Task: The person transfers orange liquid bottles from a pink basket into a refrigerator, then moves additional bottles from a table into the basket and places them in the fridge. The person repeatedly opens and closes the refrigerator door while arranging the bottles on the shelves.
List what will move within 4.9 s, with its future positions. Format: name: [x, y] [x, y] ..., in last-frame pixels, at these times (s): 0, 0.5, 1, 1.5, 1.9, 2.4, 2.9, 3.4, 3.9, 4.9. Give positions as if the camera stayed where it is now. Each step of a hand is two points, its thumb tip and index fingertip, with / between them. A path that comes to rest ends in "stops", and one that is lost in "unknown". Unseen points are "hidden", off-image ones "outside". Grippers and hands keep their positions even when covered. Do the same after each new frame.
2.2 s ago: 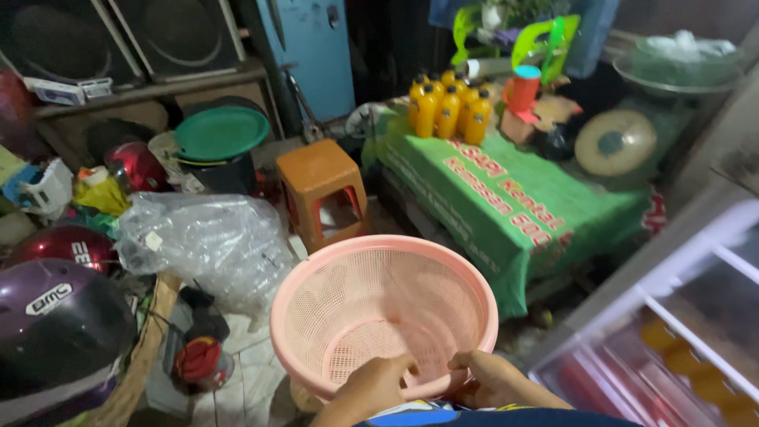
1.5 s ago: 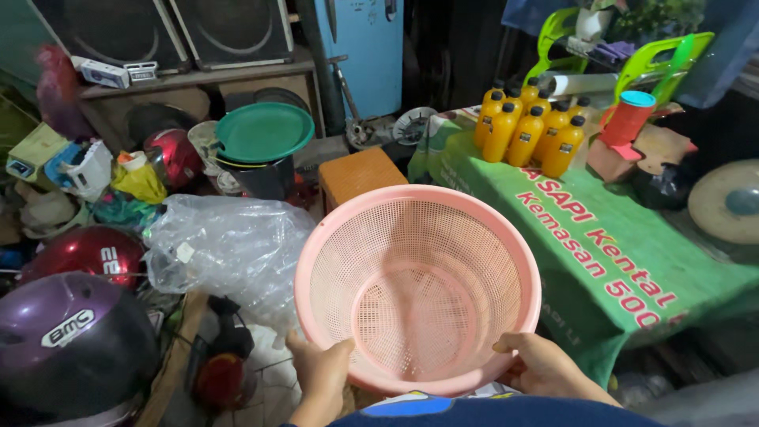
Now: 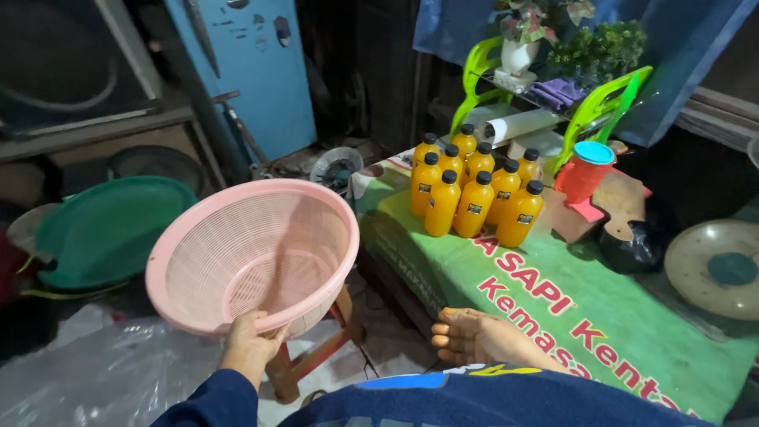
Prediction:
pink plastic basket: [254, 257] [250, 239] [273, 224] [356, 128] stops
small clear plastic bag: hidden [558, 214] [558, 214] [558, 214] [543, 205] [537, 204] outside hidden hidden hidden
left hand: [261, 312]/[264, 311] [266, 298]/[271, 297] [304, 273]/[311, 279] [443, 246]/[436, 245] [515, 182]/[516, 195] [535, 190]/[547, 193] [532, 192]/[533, 196] [531, 196]/[531, 201] [491, 181]/[494, 184] [450, 218]/[417, 190]
right hand: [452, 315]/[445, 318] [465, 295]/[459, 299] [555, 236]/[550, 229] [560, 219]/[561, 217] [552, 204]/[550, 196] [555, 198]/[547, 180] outside outside [736, 127]/[749, 133] [496, 234]/[498, 232]

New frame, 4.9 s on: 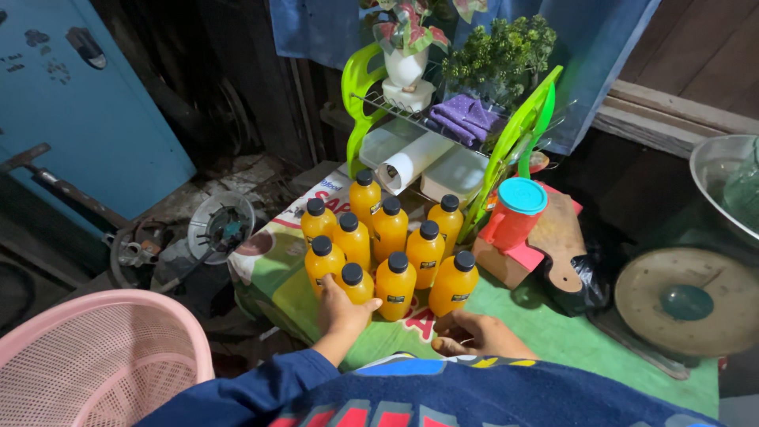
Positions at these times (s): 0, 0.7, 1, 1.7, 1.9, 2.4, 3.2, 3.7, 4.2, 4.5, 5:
orange juice bottle with black cap: [353, 288] [375, 291] [409, 282] [434, 255] [422, 254] [414, 255] [366, 271] [376, 277] [414, 292] [444, 311] [463, 338]
left hand: [378, 301]/[329, 271] [392, 288]/[373, 251] [404, 285]/[406, 234] [461, 295]/[418, 227] [466, 290]/[430, 242] [443, 286]/[415, 241] [396, 293]/[376, 246] [402, 303]/[385, 254] [431, 329]/[419, 267] [457, 354]/[447, 287] [449, 357]/[434, 298]
right hand: [439, 343]/[440, 329] [447, 304]/[440, 305] [444, 275]/[411, 301] [454, 264]/[419, 271] [454, 266]/[420, 270] [445, 291]/[424, 278] [463, 299]/[489, 281] [447, 295]/[469, 260] [452, 307]/[453, 265] [449, 307]/[465, 282] [465, 335]/[475, 312]

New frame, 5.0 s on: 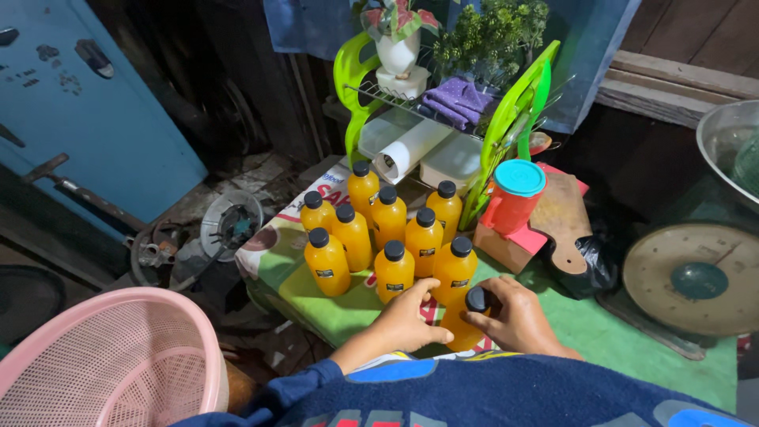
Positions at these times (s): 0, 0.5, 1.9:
left hand: [452, 338]/[437, 282] [451, 337]/[438, 285] [408, 202]/[402, 196]
right hand: [467, 317]/[477, 293] [476, 331]/[475, 290] [499, 190]/[489, 184]

